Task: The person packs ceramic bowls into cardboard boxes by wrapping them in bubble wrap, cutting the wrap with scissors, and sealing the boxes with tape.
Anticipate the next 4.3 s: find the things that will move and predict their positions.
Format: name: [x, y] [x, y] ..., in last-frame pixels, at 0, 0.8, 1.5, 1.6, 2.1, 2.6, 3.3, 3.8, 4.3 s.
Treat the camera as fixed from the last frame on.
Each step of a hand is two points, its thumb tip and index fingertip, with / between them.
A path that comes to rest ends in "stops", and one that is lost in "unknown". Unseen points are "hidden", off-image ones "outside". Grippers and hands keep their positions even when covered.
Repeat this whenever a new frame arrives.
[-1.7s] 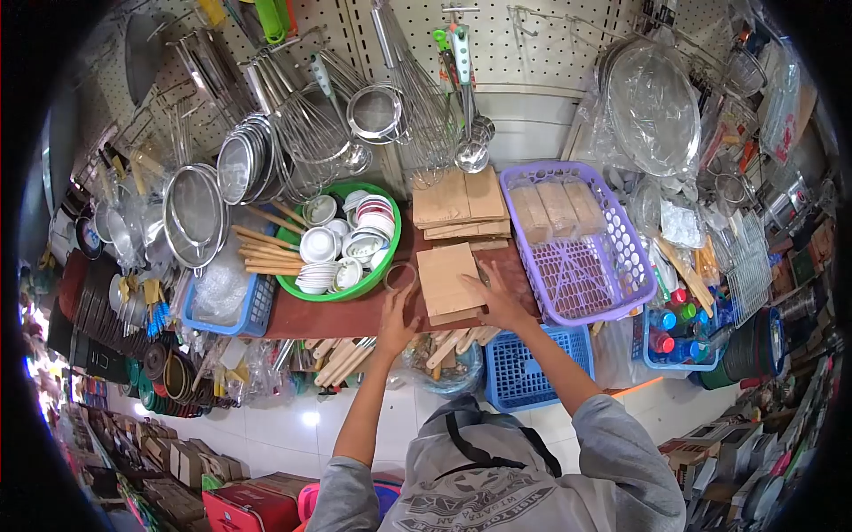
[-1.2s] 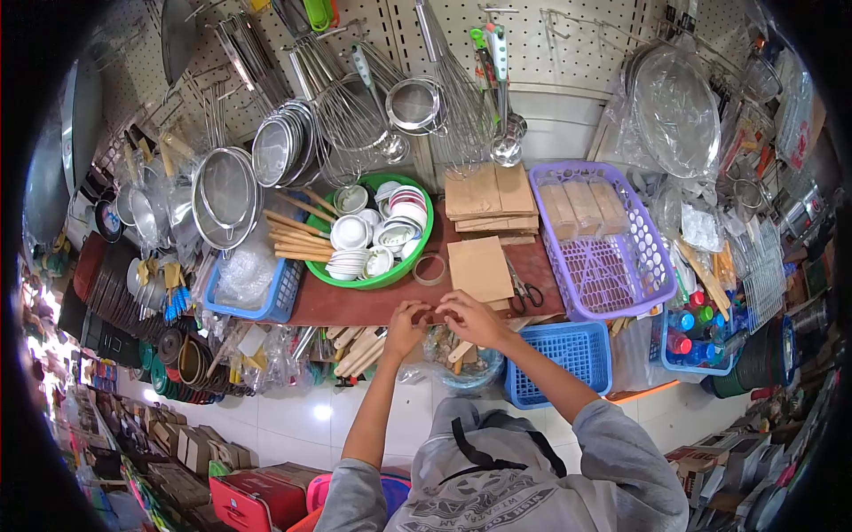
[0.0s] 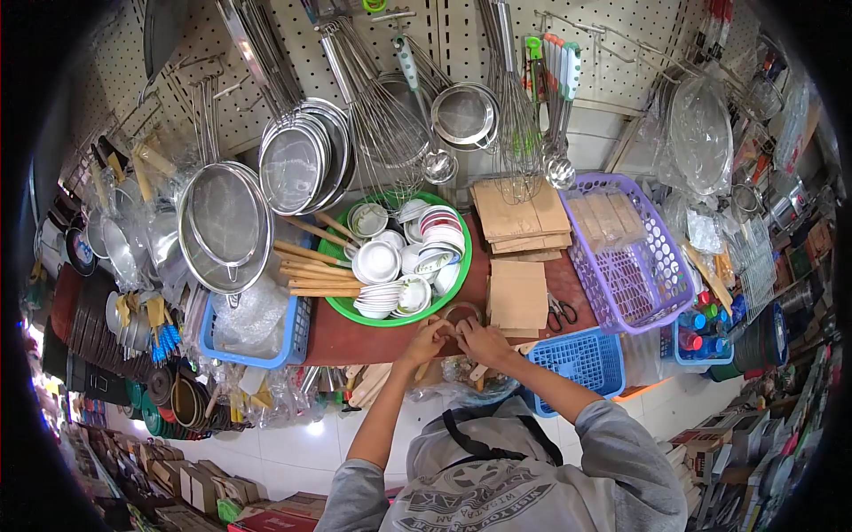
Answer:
roll of clear tape: [461, 318] [467, 311] [438, 296] [440, 292] [435, 289] [433, 288] [433, 291] [431, 290] [422, 288]
left hand: [446, 340]/[451, 326] [449, 314]/[454, 296] [421, 284]/[435, 276] [423, 283]/[436, 275] [430, 284]/[436, 268] [429, 283]/[430, 265] [424, 281]/[428, 263] [414, 279]/[429, 269] [403, 280]/[424, 266]
right hand: [460, 341]/[463, 329] [484, 320]/[477, 314] [453, 308]/[446, 312] [453, 301]/[448, 309] [448, 298]/[454, 312] [448, 296]/[457, 312] [451, 305]/[452, 316] [441, 301]/[441, 315] [438, 297]/[442, 311]

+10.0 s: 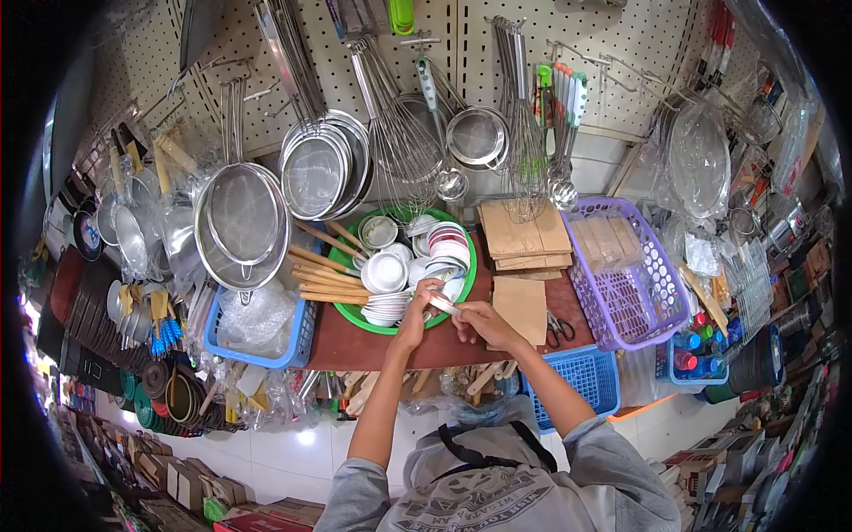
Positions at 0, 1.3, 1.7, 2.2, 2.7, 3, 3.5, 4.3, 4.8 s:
left hand: [433, 295]/[440, 285] [443, 298]/[438, 287] [442, 297]/[439, 292] [440, 297]/[437, 295] [445, 299]/[437, 295] [441, 298]/[435, 299] [441, 299]/[434, 299] [436, 293]/[437, 307] [442, 296]/[438, 309]
right hand: [457, 312]/[460, 327] [456, 309]/[465, 325] [455, 310]/[466, 325] [453, 311]/[464, 327] [455, 311]/[466, 328] [453, 313]/[464, 332] [456, 314]/[467, 332] [462, 325]/[454, 305] [466, 320]/[465, 314]

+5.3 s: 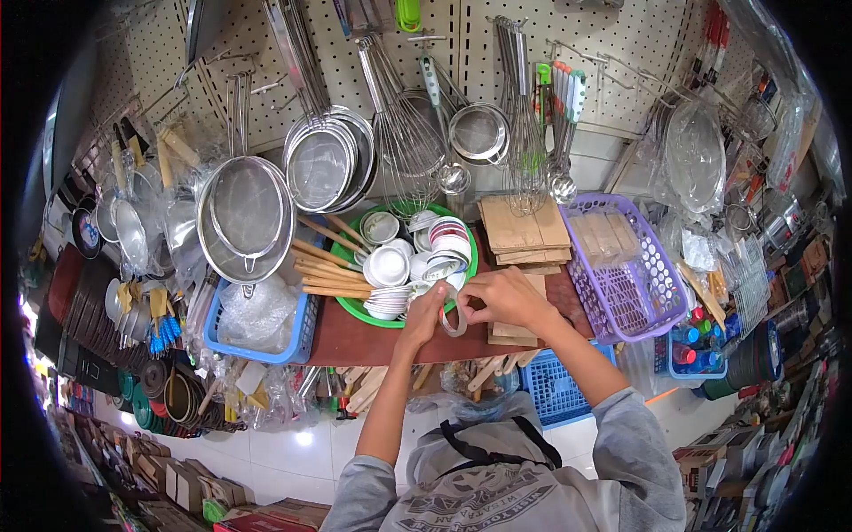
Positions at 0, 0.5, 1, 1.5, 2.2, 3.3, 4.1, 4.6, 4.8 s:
roll of clear tape: [453, 317] [496, 317] [521, 348] [523, 373] [525, 367] [525, 364] [526, 364] stops
left hand: [440, 286]/[446, 294] [500, 331]/[489, 329] [523, 347]/[532, 343] [521, 356]/[525, 358] [529, 350]/[517, 341] [527, 346]/[522, 342] [528, 344]/[524, 340] [531, 349]/[527, 341] [532, 353]/[527, 344]
right hand: [472, 312]/[473, 303] [507, 312]/[510, 303] [524, 328]/[524, 321] [523, 346]/[522, 337] [530, 340]/[533, 334] [530, 335]/[532, 330] [530, 335]/[533, 328] [539, 332]/[539, 324] [550, 342]/[544, 332]

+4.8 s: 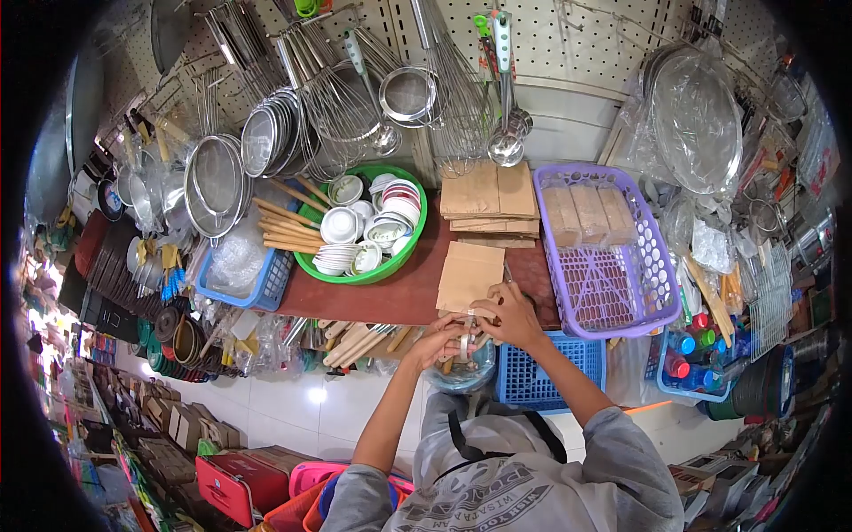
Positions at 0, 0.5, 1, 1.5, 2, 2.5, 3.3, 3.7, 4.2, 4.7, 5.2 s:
small brown cardboard box: [471, 278] [462, 279] [456, 270] stops
black-handled scissors: [516, 290] [516, 290] [516, 290] [516, 290] [513, 289] [506, 305] [512, 323] [509, 318] [501, 314] stops
left hand: [465, 328]/[468, 318] [468, 328]/[469, 316] [465, 317]/[463, 306] [466, 318]/[462, 305] [467, 318]/[463, 307] [464, 319]/[461, 307] [461, 324]/[456, 307] stops
right hand: [485, 320]/[477, 307] [485, 316]/[468, 310] [481, 303]/[464, 299] [486, 305]/[466, 297] [512, 315]/[519, 289] [494, 310]/[507, 313] [514, 336]/[530, 333] [509, 332]/[520, 327] [502, 328]/[512, 325] stops

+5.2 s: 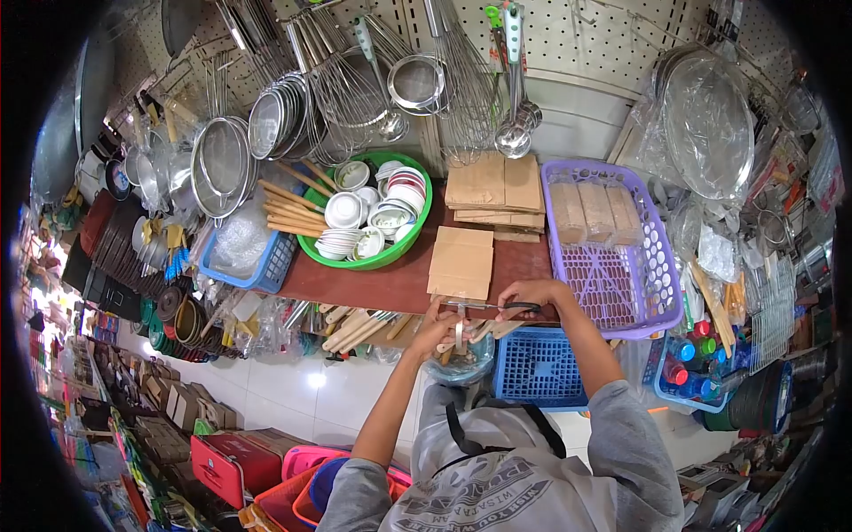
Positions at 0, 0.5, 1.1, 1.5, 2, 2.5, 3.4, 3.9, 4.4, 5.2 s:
roll of clear tape: [459, 334] [444, 341] [409, 281] [412, 274] stops
black-handled scissors: [498, 307] [497, 312] [519, 283] [510, 272] [508, 296] stops
left hand: [459, 314]/[451, 296] [447, 322]/[439, 304] [416, 289]/[414, 273] [422, 285]/[422, 265] [431, 283]/[440, 242] [431, 254]/[419, 245] [433, 254]/[426, 220] [441, 262]/[424, 229] [445, 265]/[426, 237] [446, 266]/[426, 242]
right hand: [498, 321]/[507, 319] [500, 322]/[508, 323] [501, 291]/[525, 302] [498, 296]/[519, 277] [484, 289]/[483, 248] [483, 266]/[492, 240] [506, 239]/[490, 237] [479, 254]/[484, 234] [481, 266]/[486, 240] [478, 268]/[489, 241]

